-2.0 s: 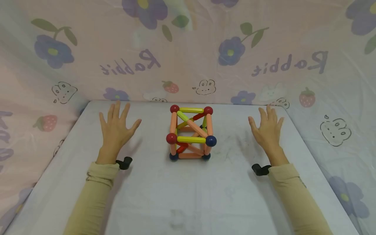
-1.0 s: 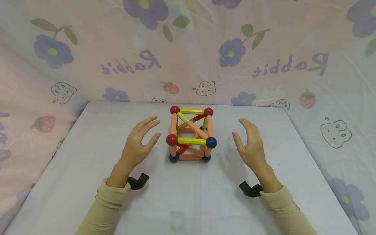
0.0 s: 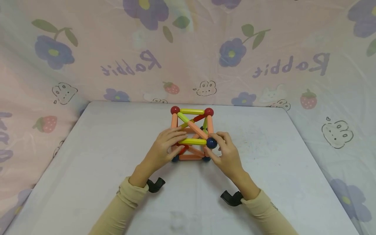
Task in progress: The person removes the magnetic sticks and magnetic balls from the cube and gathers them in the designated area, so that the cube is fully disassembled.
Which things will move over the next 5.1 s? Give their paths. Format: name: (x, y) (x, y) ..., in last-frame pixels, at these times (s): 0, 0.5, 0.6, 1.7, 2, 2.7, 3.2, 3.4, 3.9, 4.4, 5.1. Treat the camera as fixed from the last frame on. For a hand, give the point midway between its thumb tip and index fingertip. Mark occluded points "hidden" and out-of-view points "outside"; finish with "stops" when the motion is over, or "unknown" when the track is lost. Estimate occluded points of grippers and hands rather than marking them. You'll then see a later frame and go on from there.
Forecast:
dark blue magnetic ball: (211, 143) (212, 143) (212, 143) (214, 143) (214, 143) (217, 144) (227, 136) (230, 133) (226, 127) (221, 120) (220, 120)
right hand: (209, 143) (208, 143) (208, 143) (212, 140) (213, 139) (216, 140) (222, 132) (224, 130) (226, 127) (223, 120) (223, 119)

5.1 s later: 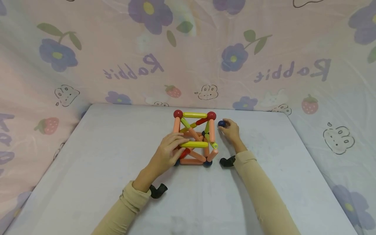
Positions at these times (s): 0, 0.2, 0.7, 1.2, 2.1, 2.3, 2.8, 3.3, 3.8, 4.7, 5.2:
long yellow magnetic stick: (194, 144) (194, 144) (194, 144) (194, 144) (192, 145) (191, 145) (190, 145) (189, 145) (195, 143) (221, 138) (224, 139)
left hand: (188, 146) (187, 145) (178, 144) stops
right hand: (224, 123) (224, 123) (227, 122) (224, 126) (185, 146) (183, 146) (181, 145) (182, 144) (187, 143) (215, 136) (219, 136)

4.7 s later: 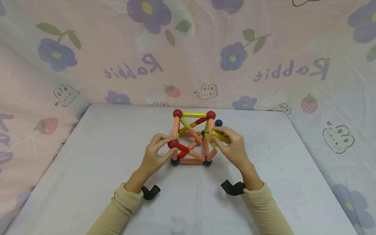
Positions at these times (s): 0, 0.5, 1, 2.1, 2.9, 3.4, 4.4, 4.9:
right hand: (214, 135) (219, 135) (222, 135) (221, 135) (220, 135) (223, 133) (216, 123) (213, 121)

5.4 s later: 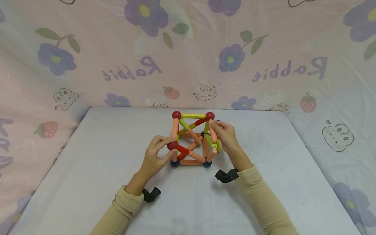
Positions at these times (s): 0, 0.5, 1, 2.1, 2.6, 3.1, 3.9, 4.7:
long peach magnetic stick: (213, 131) (217, 133) (220, 137) (222, 143) stops
right hand: (213, 122) (216, 124) (220, 129) (223, 136) (224, 137) (224, 141) (215, 158) (210, 162)

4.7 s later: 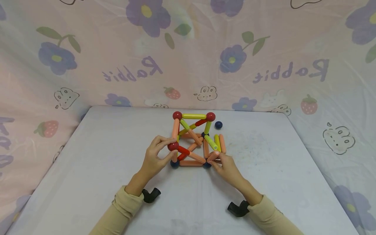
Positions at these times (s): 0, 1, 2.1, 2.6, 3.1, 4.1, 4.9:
long peach magnetic stick: (213, 157) (222, 151) (229, 143) stops
right hand: (210, 163) (220, 157) (232, 145) (229, 144) (228, 145) (223, 146) (214, 147)

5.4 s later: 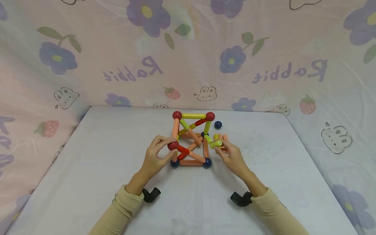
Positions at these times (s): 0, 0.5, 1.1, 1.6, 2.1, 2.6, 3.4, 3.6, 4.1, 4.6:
short lime green magnetic stick: (216, 144) (216, 157) (219, 171) (221, 176) stops
right hand: (216, 147) (217, 160) (221, 173) (223, 178) (223, 177) (224, 175) (218, 142) (214, 137) (208, 134) (208, 135)

